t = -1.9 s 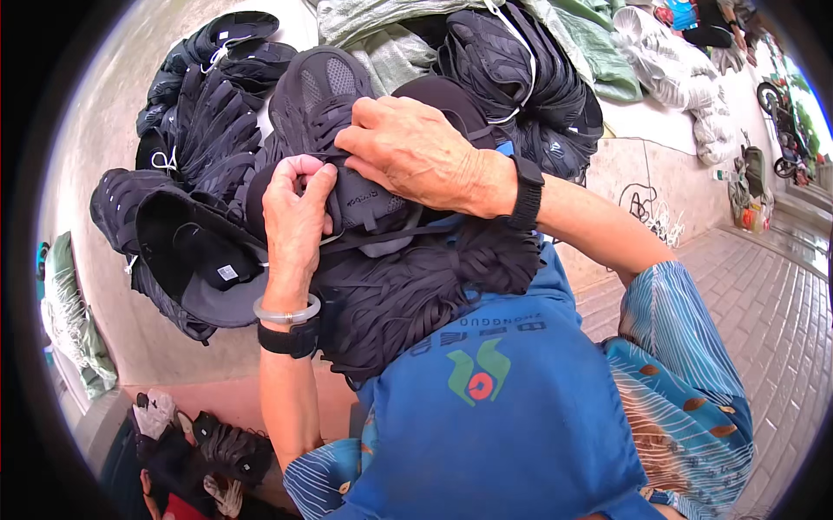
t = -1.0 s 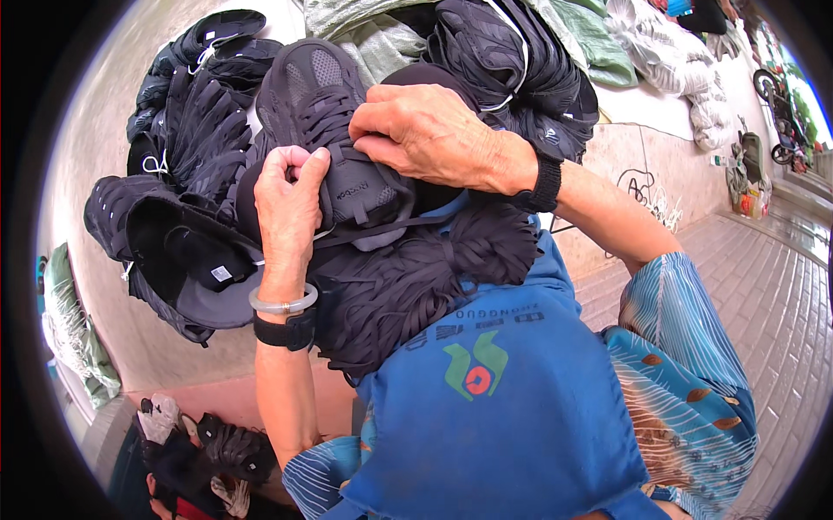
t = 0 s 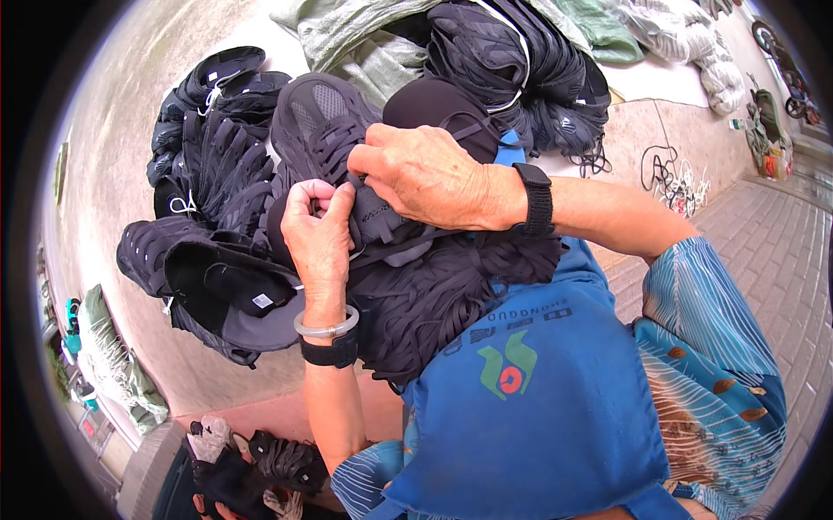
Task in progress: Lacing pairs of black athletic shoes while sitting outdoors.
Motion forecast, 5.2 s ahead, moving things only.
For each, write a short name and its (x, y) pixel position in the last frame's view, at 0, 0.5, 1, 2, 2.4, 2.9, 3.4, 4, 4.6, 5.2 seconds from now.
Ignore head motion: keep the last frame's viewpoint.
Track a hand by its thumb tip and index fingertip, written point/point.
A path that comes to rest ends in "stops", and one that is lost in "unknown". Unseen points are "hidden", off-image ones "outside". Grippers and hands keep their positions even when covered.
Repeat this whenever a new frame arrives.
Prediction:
black athletic shoe upper: (338, 159) (335, 149) (338, 145) (342, 155) (339, 164) (355, 168) stops
flat black shoelace: (338, 153) (335, 147) (340, 147) (338, 173) (342, 168) (346, 184) (354, 187) (352, 166) stops
left hand: (350, 185)/(336, 195) (339, 184)/(336, 175) (337, 178)/(331, 187) (293, 216)/(292, 223) (313, 182)/(327, 209) (117, 418)/(110, 399) (188, 501)/(191, 500) (315, 222)/(315, 208) (272, 221)/(269, 203) (317, 226)/(321, 230)
right hand: (377, 183)/(372, 171) (380, 183)/(367, 167) (371, 187)/(359, 172) (382, 185)/(374, 171) (380, 260)/(377, 239) (375, 321)/(372, 306) (674, 30)/(651, 32) (400, 159)/(403, 146) (448, 142)/(438, 128) (446, 174)/(436, 142)

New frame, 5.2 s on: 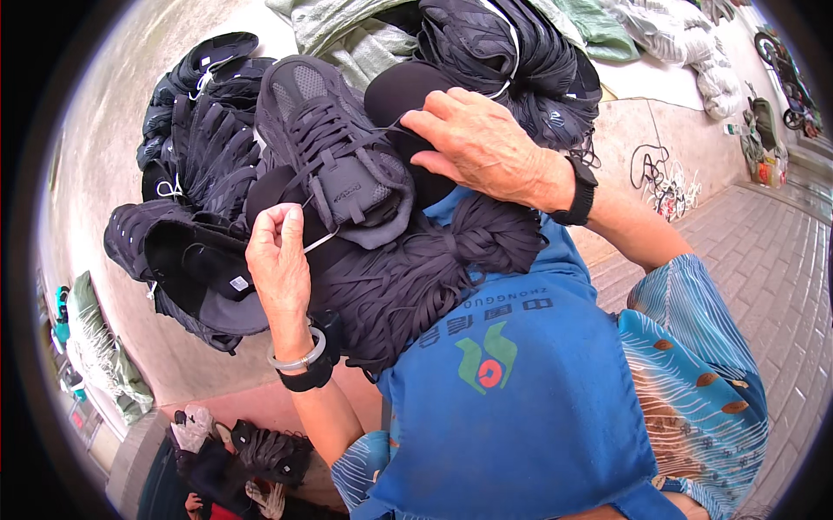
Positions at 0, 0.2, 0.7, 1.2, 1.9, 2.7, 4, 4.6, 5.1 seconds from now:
flat black shoelace: (329, 149) (330, 149) (329, 146) (327, 142) (329, 139) (323, 133) (327, 160) (353, 178) (332, 162)
left hand: (293, 208)/(297, 212) (294, 201)/(299, 208) (286, 176)/(297, 179) (294, 168)/(296, 174) (320, 190)/(286, 177) (310, 179)/(310, 157) (342, 179)/(383, 171) (479, 314)/(481, 323) (351, 210)/(372, 210)
right hand: (423, 157)/(413, 124) (411, 137)/(407, 123) (385, 126)/(386, 122) (373, 130)/(375, 124) (367, 162)/(387, 130) (382, 166)/(364, 147) (482, 475)/(488, 447) (391, 231)/(401, 269) (413, 313)/(434, 295)

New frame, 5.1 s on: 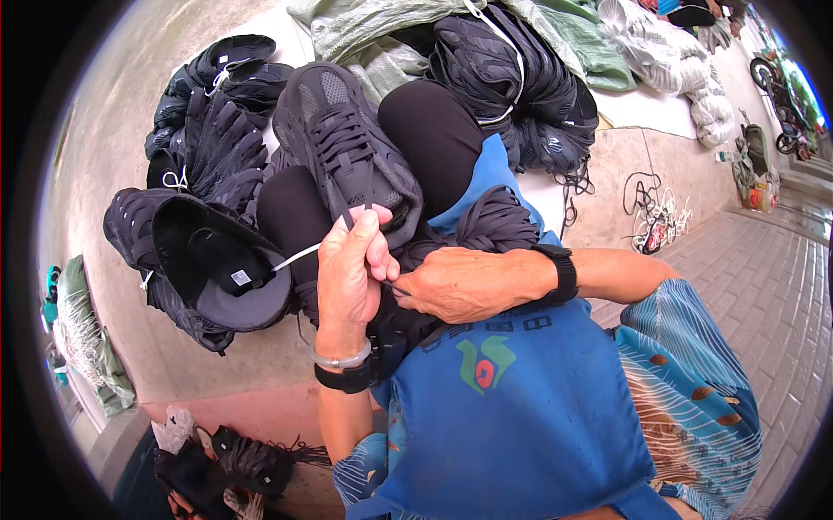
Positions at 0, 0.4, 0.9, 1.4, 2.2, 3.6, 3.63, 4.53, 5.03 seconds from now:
flat black shoelace: (349, 162) (349, 163) (365, 192) (347, 161) stops
left hand: (364, 209)/(383, 212) (360, 235)/(360, 233) (398, 288)/(402, 303) (148, 403)/(155, 406) (322, 183)/(320, 179) (292, 211)/(295, 193) (299, 212)/(301, 196) (309, 181)/(315, 185) (305, 182)/(312, 182)
right hand: (415, 315)/(436, 299) (424, 262)/(421, 250) (396, 178)/(385, 202) (491, 117)/(487, 111) (406, 178)/(410, 167) (414, 203)/(410, 174) (412, 203)/(409, 173) (417, 148)/(417, 143) (407, 153)/(408, 142)

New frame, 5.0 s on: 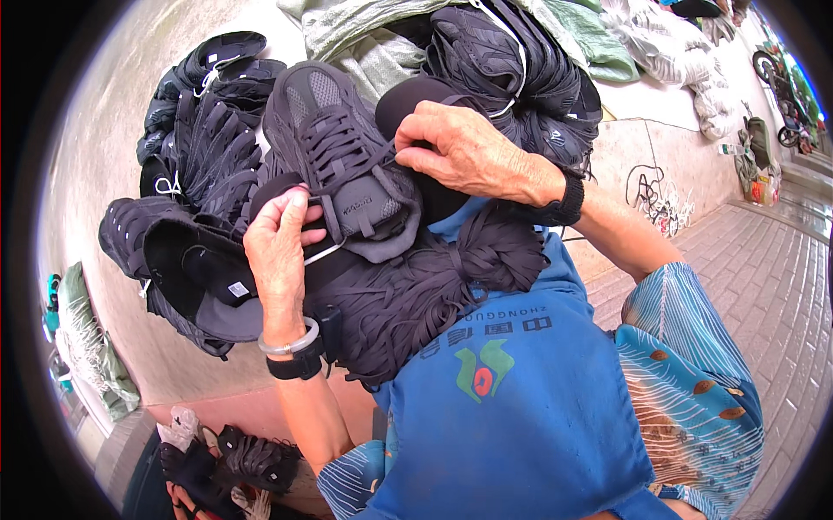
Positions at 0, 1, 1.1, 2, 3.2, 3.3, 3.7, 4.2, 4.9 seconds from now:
flat black shoelace: (344, 162) (345, 162) (344, 161) (339, 159) (343, 149) (342, 147) (336, 153) (361, 203) (343, 185)
left hand: (300, 191)/(307, 189) (315, 194)/(318, 192) (315, 194)/(319, 192) (309, 217)/(302, 194) (367, 188)/(360, 182) (366, 182)/(358, 170) (363, 186)/(357, 182) (432, 429)/(423, 410) (361, 240)/(376, 242)
right hand: (406, 159)/(407, 146) (405, 154)/(413, 151) (406, 153)/(414, 150) (392, 157)/(398, 154) (396, 187)/(403, 172) (398, 183)/(403, 169) (395, 188)/(403, 168) (388, 313)/(393, 289) (405, 391)/(394, 374)

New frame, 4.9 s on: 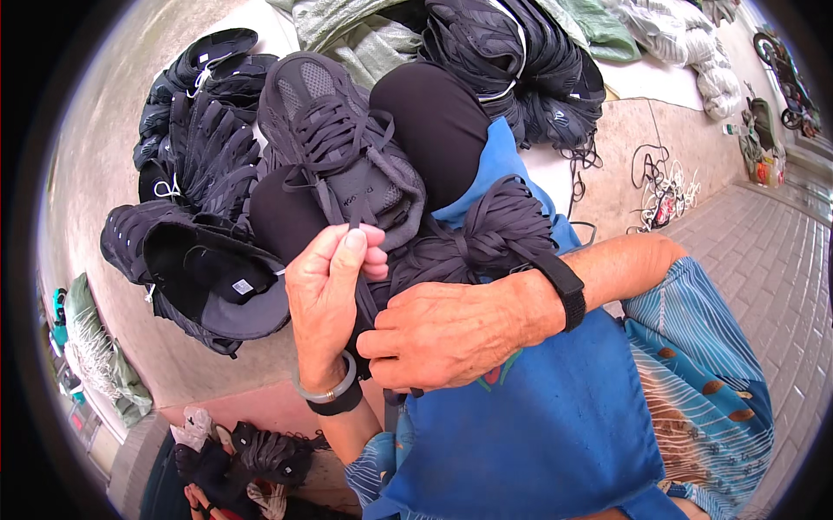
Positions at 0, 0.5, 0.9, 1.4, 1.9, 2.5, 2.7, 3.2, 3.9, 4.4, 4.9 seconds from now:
flat black shoelace: (341, 175) (342, 182) (354, 179) (350, 179) (382, 201) (375, 188) (358, 185) (347, 160) (331, 147) (335, 150) (339, 150)
left hand: (362, 232)/(379, 232) (364, 255)/(385, 262) (373, 286)/(394, 309) (366, 245)/(372, 309) (520, 340)/(482, 369) (349, 253)/(365, 250) (327, 196)/(314, 180) (377, 219)/(380, 216) (332, 187)/(323, 177) (322, 191)/(320, 195) (325, 197)/(313, 190)
right hand: (413, 384)/(402, 367) (423, 380)/(417, 363) (442, 390)/(438, 368) (446, 432)/(440, 413) (488, 247)/(495, 286) (410, 272)/(424, 286) (396, 318)/(425, 294) (401, 325)/(407, 299) (377, 155)/(377, 141) (400, 165)/(398, 151) (402, 166)/(397, 150)

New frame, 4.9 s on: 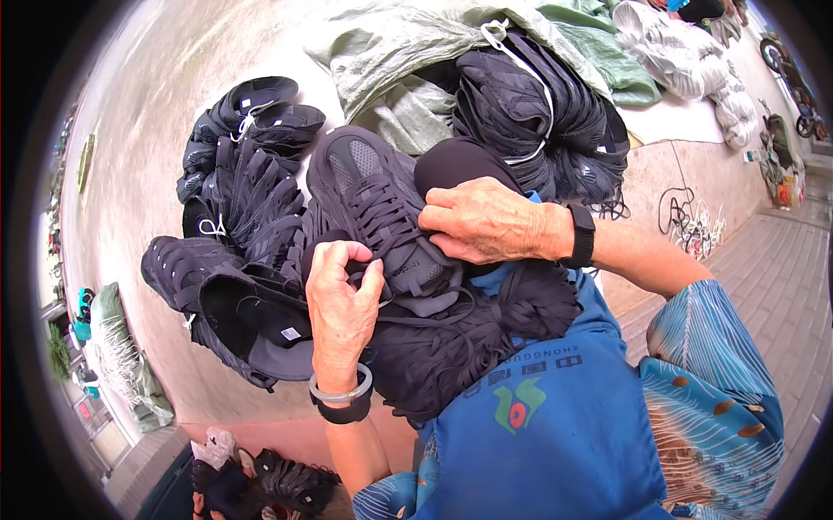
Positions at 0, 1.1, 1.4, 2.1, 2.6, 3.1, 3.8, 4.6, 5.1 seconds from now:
left hand: (373, 265)/(363, 259) (375, 256)/(370, 251) (369, 246)/(369, 249) (355, 249)/(354, 255) (415, 295)/(406, 308) (404, 303)/(414, 315) (376, 325)/(387, 333) (374, 321)/(385, 327) (347, 273)/(341, 263)
right hand: (442, 239)/(438, 225) (435, 233)/(420, 225) (432, 234)/(425, 224) (431, 235)/(428, 227) (435, 236)/(430, 226) (436, 235)/(434, 224) (451, 239)/(452, 229) (434, 229)/(433, 223) (431, 236)/(423, 229)

